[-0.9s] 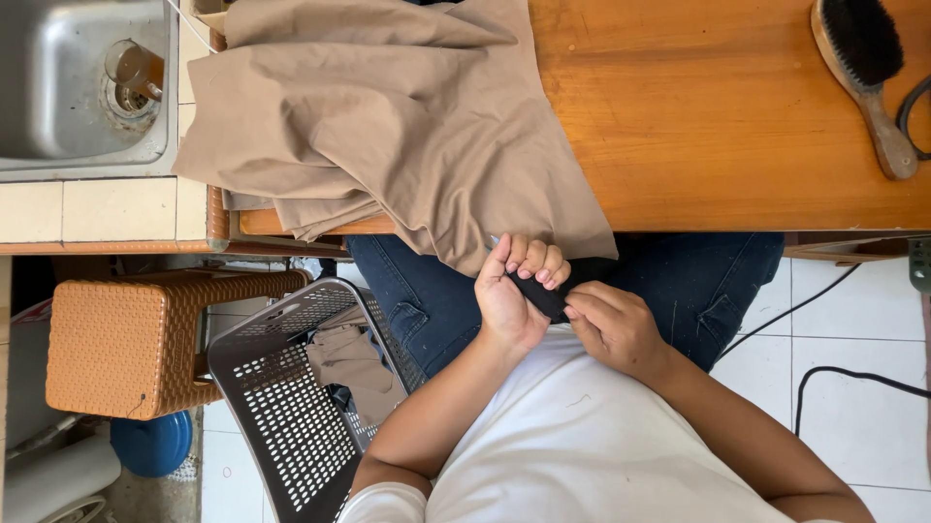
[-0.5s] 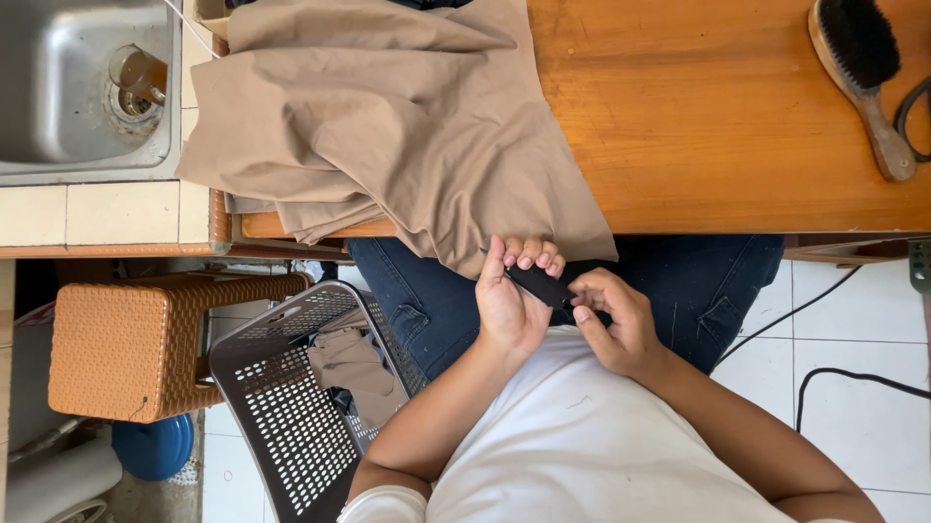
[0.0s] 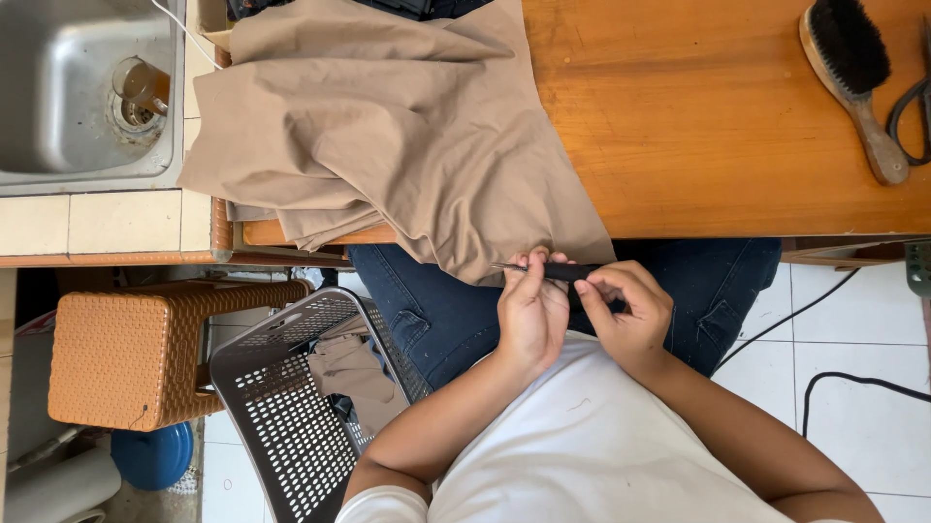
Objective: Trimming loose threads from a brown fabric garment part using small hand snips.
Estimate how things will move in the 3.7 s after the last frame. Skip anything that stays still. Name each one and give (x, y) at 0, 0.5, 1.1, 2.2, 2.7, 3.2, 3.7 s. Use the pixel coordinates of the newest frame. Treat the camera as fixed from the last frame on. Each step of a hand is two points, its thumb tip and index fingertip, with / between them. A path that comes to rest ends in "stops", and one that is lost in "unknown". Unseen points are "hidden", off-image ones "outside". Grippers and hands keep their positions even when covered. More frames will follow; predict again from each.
small black thread snips: (557, 272) (551, 271) (553, 271) (596, 252) (633, 252) (639, 272) (617, 282)
left hand: (524, 253)/(527, 264) (531, 252)/(521, 261) (571, 266)/(554, 247) (583, 264)/(579, 249) (376, 247)/(350, 190) (567, 190)/(546, 149) (539, 193)/(516, 138)
right hand: (581, 278)/(588, 280) (612, 267)/(594, 262) (624, 253)/(605, 244) (577, 275)/(570, 247) (649, 235)/(601, 235) (656, 249)/(624, 277) (627, 264)/(602, 279)

